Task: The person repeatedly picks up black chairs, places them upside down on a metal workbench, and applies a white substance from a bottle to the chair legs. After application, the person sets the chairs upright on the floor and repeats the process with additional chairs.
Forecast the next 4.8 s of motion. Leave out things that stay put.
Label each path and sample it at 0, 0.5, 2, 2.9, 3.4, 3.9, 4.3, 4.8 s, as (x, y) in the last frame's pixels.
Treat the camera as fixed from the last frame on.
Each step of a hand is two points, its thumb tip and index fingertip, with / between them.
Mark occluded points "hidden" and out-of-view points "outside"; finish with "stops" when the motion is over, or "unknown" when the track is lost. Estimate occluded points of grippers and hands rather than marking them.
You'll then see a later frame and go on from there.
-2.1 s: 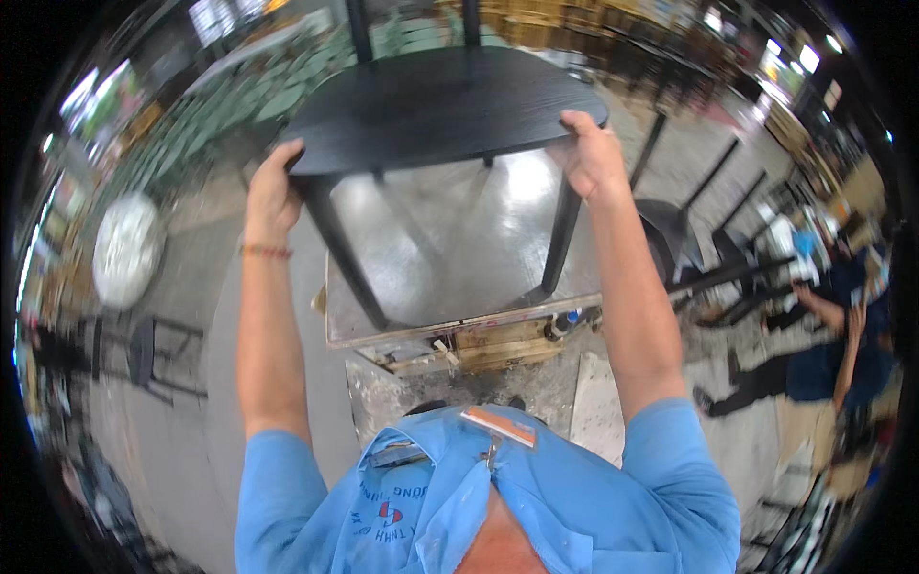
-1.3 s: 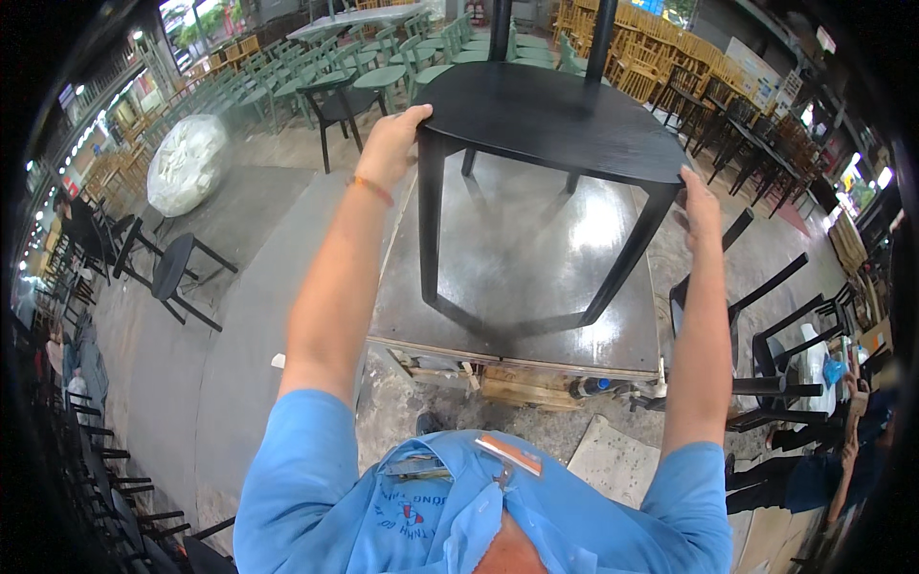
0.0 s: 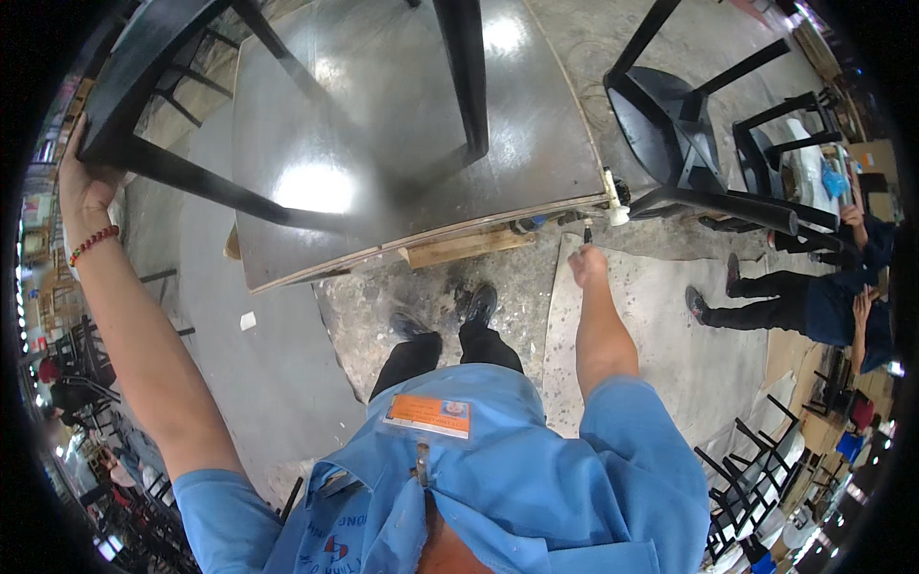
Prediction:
black wooden chair: (215, 43) outside outside outside outside outside outside outside
left hand: (89, 114)/(108, 110) (122, 79)/(143, 70) outside outside (105, 91)/(120, 81) (168, 34)/(176, 32) (125, 56)/(135, 47) (129, 75)/(147, 74)
right hand: (578, 242)/(574, 241) (538, 127)/(562, 110) (465, 14)/(470, 14) (456, 10)/(461, 8) (474, 96)/(483, 84) (594, 281)/(590, 282) (550, 260)/(586, 242) outside

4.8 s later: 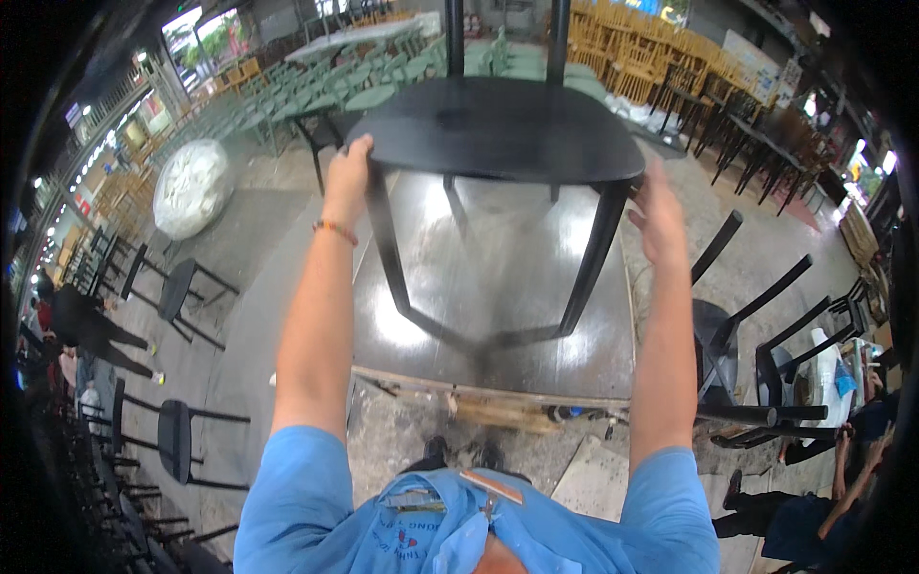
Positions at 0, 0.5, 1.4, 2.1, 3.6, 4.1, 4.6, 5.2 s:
black wooden chair: (500, 136) (532, 132) (514, 126) (514, 126) (514, 126) (514, 126) (511, 115) (505, 140)
black wooden chair: (714, 352) (714, 352) (714, 352) (742, 369) (813, 401) (790, 400) stops
left hand: (366, 138)/(371, 146) (399, 127)/(414, 135) (467, 213)/(453, 194) (753, 426)/(760, 410) (811, 463)/(816, 450) (654, 505)/(642, 497) (534, 380)/(517, 364) (369, 137)/(374, 141)
right hand: (656, 163)/(634, 173) (666, 170)/(659, 177) outside (812, 425)/(820, 426) (839, 436)/(839, 435) (663, 494)/(660, 487) (647, 135)/(625, 154) (624, 164)/(617, 156)

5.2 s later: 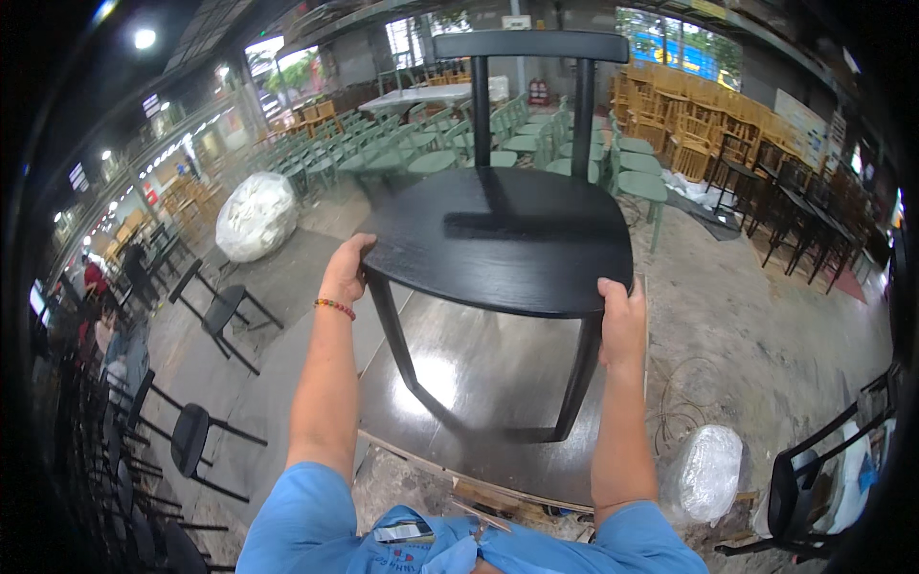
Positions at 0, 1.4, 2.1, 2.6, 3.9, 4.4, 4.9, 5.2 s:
black wooden chair: (503, 241) outside (773, 514) (761, 474) (749, 493) (735, 488) stops
white spray gun bottle: (628, 520) (628, 520) (628, 520) (628, 520) outside (778, 530) (777, 538) (761, 546)
left hand: (369, 234)/(374, 238) (448, 262)/(475, 285) (855, 432)/(857, 419) (711, 551)/(720, 539) outside/(705, 558) (740, 555)/(744, 535) stops

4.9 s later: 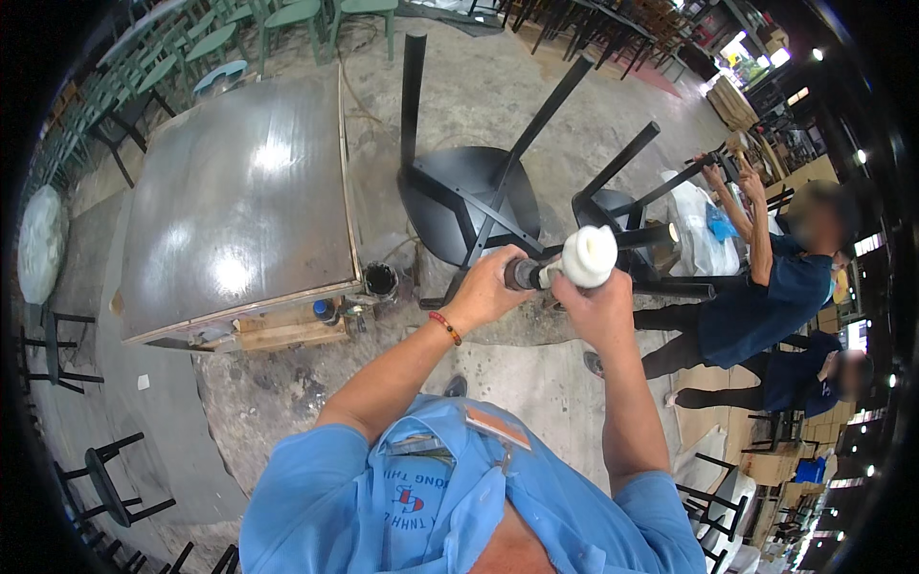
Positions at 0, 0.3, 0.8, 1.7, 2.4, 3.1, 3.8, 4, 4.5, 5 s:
black wooden chair: (470, 205) (469, 202) (474, 204) (473, 205) (498, 201) (518, 205) stops
white spray gun bottle: (584, 260) (566, 273) (581, 268) (581, 272) (609, 323) (720, 269) (691, 221) (699, 233) (695, 221) (694, 223)
left hand: (533, 294)/(524, 262) (532, 294)/(523, 265) (532, 297)/(524, 265) (527, 295)/(521, 266) (527, 304)/(522, 280) (514, 297)/(510, 283) stops
right hand: (547, 281)/(557, 259) (542, 288)/(550, 263) (542, 290)/(549, 261) (542, 287)/(551, 262) (582, 334)/(588, 314) (695, 263)/(692, 266) (674, 231)/(674, 241) (679, 238)/(682, 243) (675, 231)/(678, 234) (678, 238)/(678, 244)

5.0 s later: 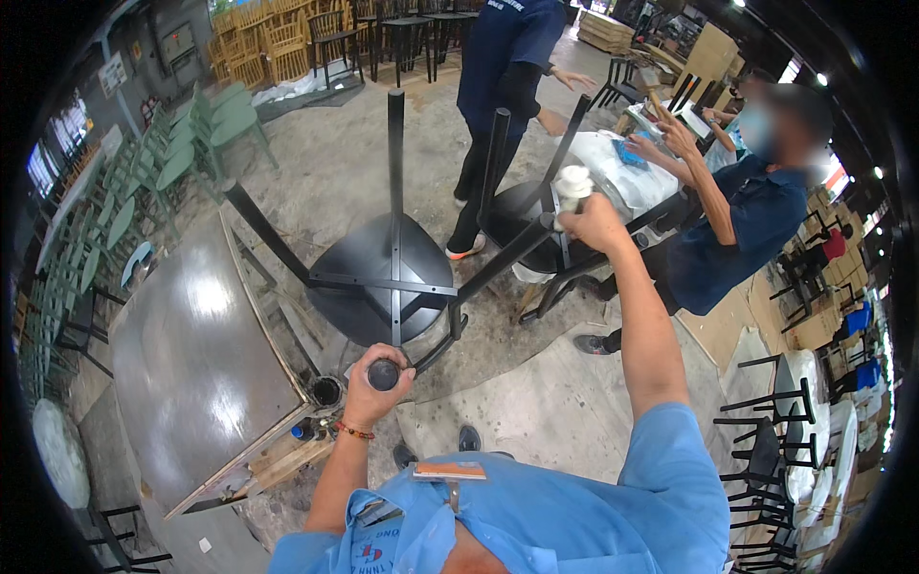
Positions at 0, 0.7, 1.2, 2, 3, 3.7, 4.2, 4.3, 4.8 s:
white spray gun bottle: (573, 188) (585, 207) (592, 189) (440, 63) (401, 71) (237, 133) (210, 174) (222, 154) (219, 143)
right hand: (561, 217)/(567, 220) (565, 218)/(575, 207) (571, 208)/(576, 216) (423, 82)/(431, 88) (397, 87)/(403, 91) (240, 157)/(247, 159) (221, 192)/(227, 185) (227, 178)/(234, 172) (224, 169)/(232, 165)

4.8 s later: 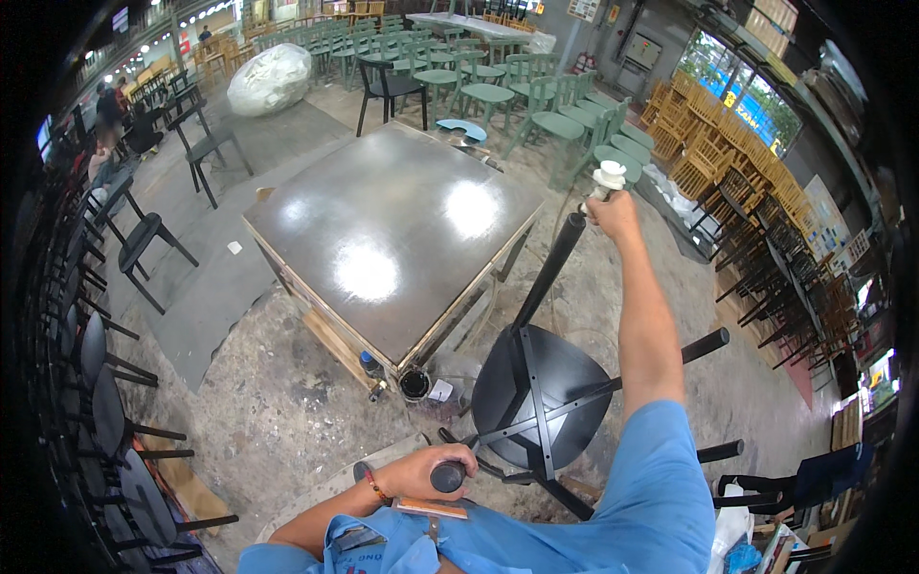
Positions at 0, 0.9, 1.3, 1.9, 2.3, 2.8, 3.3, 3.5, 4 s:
black wooden chair: (541, 399) (524, 404) (507, 373) (507, 373) (507, 373) (507, 373) hidden hidden hidden
white spray gun bottle: (606, 181) (625, 160) (443, 231) (421, 391) (429, 406) hidden hidden hidden hidden
left hand: (465, 493)/(471, 477) (471, 489)/(487, 454) (298, 441)/(308, 421) (205, 402)/(209, 392) (174, 372)/(178, 371) (146, 363)/(150, 367) (135, 273)/(137, 278) (121, 272)/(122, 278) (121, 250)/(121, 258)
right hand: (585, 201)/(592, 206) (617, 166)/(615, 136) (443, 208)/(448, 199) (428, 376)/(439, 376) (439, 390)/(443, 394) (361, 356)/(371, 357) (98, 196)/(98, 207) (83, 165)/(65, 184) (84, 159)/(74, 173)

